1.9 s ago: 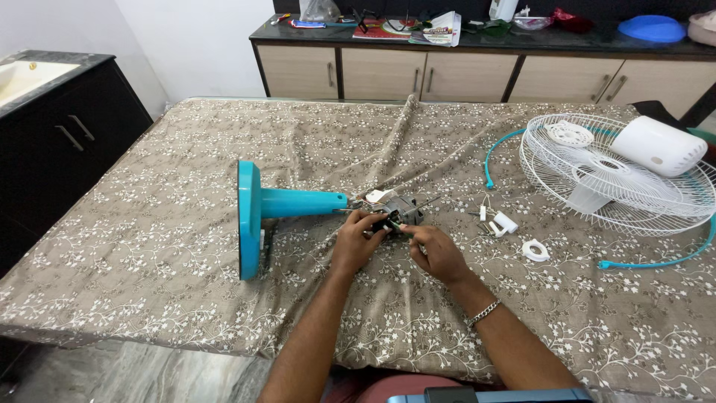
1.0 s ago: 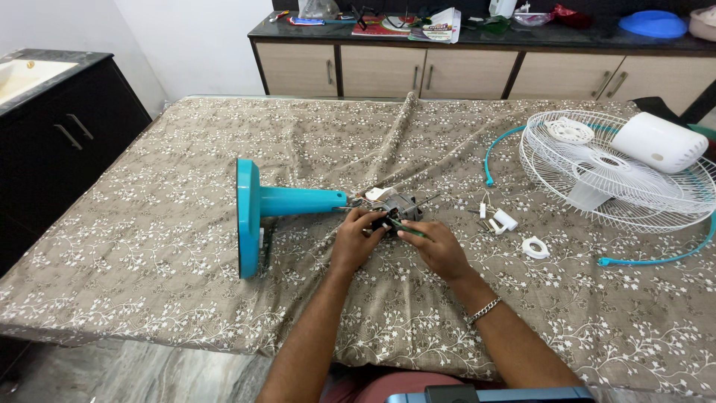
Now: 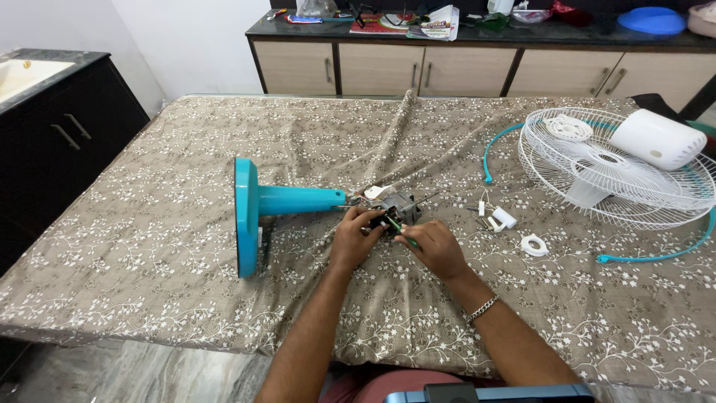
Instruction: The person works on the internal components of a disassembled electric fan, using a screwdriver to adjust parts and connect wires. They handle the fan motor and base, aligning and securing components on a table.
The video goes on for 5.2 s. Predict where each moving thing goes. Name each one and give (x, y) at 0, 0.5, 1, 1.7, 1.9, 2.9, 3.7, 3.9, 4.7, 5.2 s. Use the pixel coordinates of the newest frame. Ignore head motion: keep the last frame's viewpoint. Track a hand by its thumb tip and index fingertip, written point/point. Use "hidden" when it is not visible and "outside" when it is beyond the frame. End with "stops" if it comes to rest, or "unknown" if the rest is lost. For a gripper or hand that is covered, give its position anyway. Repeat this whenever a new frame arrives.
green screwdriver: (406, 235) (449, 219) (487, 219) (471, 216) (456, 213) (398, 237) (396, 237) (396, 236) (400, 240) (414, 236)
right hand: (396, 245)/(406, 235) (440, 212)/(435, 213) (475, 231)/(481, 228) (466, 220)/(465, 217) (441, 219)/(443, 218) (386, 240)/(387, 235) (387, 239)/(386, 235) (388, 239)/(386, 233) (393, 241)/(392, 235) (409, 240)/(413, 242)

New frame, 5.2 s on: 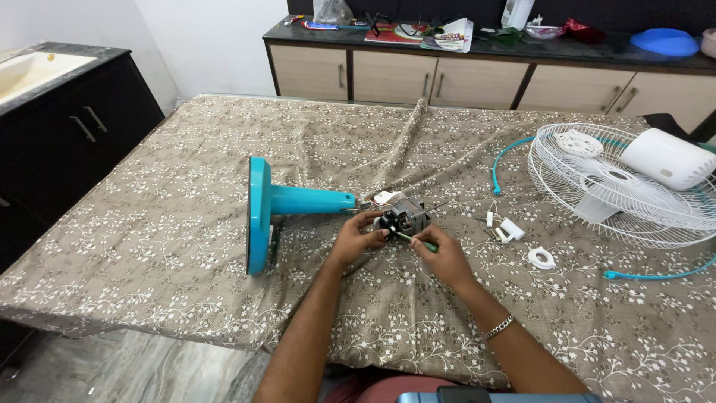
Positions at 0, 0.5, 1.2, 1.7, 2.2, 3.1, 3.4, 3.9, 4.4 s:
green screwdriver: (421, 242) (410, 259) (407, 260) (409, 259) (405, 254) (401, 248) (398, 248) stops
right hand: (416, 246)/(419, 248) (404, 260)/(409, 258) (401, 262)/(406, 260) (402, 260)/(407, 257) (402, 259)/(407, 251) (400, 255)/(404, 260) (395, 251)/(398, 257) (399, 255)/(401, 260) (395, 246)/(394, 251)

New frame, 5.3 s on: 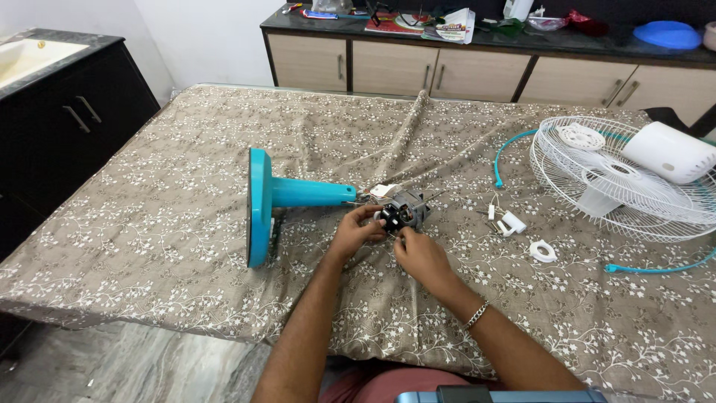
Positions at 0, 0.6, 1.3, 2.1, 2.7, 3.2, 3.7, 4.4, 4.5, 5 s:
green screwdriver: (401, 238) (402, 240) (407, 237) (413, 233) (465, 228) (475, 247) stops
left hand: (382, 222)/(382, 208) (386, 225)/(383, 208) (386, 224)/(383, 209) (370, 209)/(373, 204) (373, 211)/(370, 204) (365, 212)/(370, 205) (371, 220)/(373, 210) (381, 219)/(379, 212) (381, 218)/(378, 211) (396, 233)/(383, 211)
right hand: (398, 241)/(404, 240) (400, 244)/(402, 243) (398, 234)/(402, 231) (412, 233)/(414, 231) (466, 225)/(473, 218) outside outside outside/(659, 260) (548, 234)/(522, 191) (511, 220)/(518, 219)

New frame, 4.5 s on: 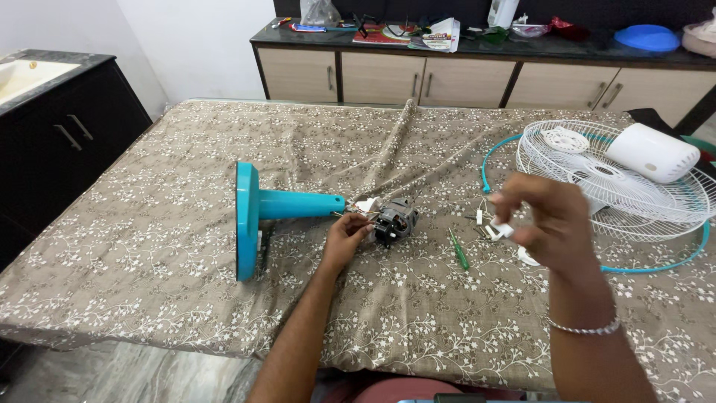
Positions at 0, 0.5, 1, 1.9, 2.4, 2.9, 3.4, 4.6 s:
slim white plastic pin: (491, 232) (491, 232) (487, 233) (405, 213) (403, 219) stops
left hand: (371, 228)/(368, 221) (385, 242)/(372, 220) (386, 235)/(374, 218) (384, 215)/(379, 205) (387, 222)/(379, 208) stops
right hand: (520, 239)/(496, 198) (498, 226)/(505, 224) (486, 243)/(497, 238) (416, 217)/(413, 210) (409, 226)/(409, 215) (412, 230)/(413, 222) (412, 231)/(415, 219) (410, 230)/(408, 218)

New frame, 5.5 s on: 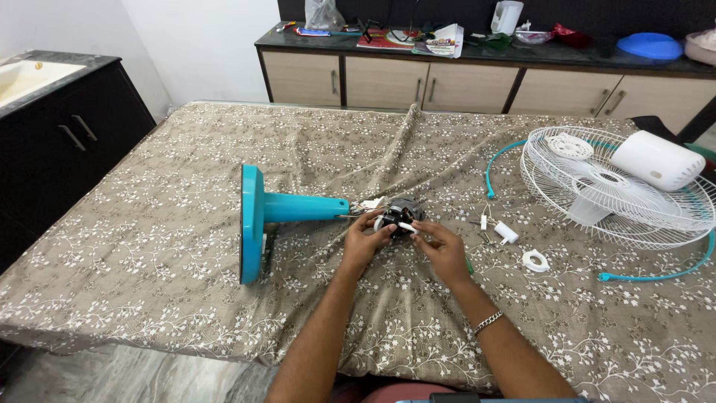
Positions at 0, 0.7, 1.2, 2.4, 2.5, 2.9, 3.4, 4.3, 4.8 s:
left hand: (392, 228)/(383, 211) (391, 228)/(382, 211) (392, 228)/(383, 210) (392, 228)/(383, 210) (392, 228)/(383, 210) (392, 228)/(383, 210) (392, 228)/(383, 211) (393, 229)/(384, 211) (377, 217)/(383, 212)

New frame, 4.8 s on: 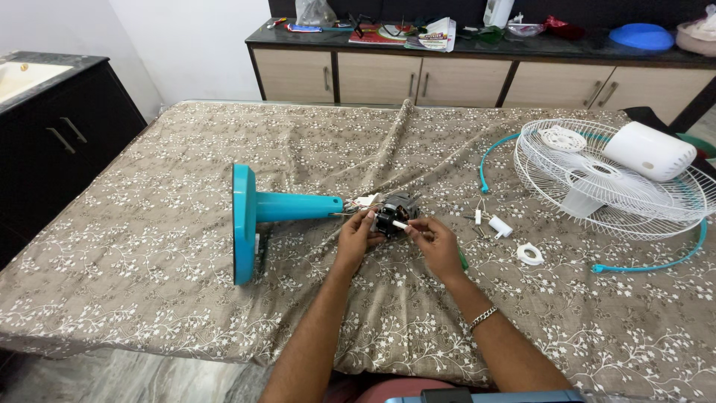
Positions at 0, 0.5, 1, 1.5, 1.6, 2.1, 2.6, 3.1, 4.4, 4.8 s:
left hand: (370, 214)/(376, 209) (372, 216)/(377, 212) (372, 215)/(376, 212) (372, 215)/(376, 212) (372, 215)/(376, 212) (372, 214)/(375, 212) (372, 215)/(377, 212) (372, 215)/(376, 212) (371, 216)/(375, 212) (391, 232)/(369, 207)
right hand: (407, 230)/(408, 223) (405, 237)/(408, 229) (403, 238)/(404, 227) (406, 236)/(406, 227) (405, 237)/(405, 225) (406, 237)/(406, 227) (405, 239)/(404, 226) (406, 240)/(405, 227) (600, 250)/(590, 211) (671, 245)/(649, 208)

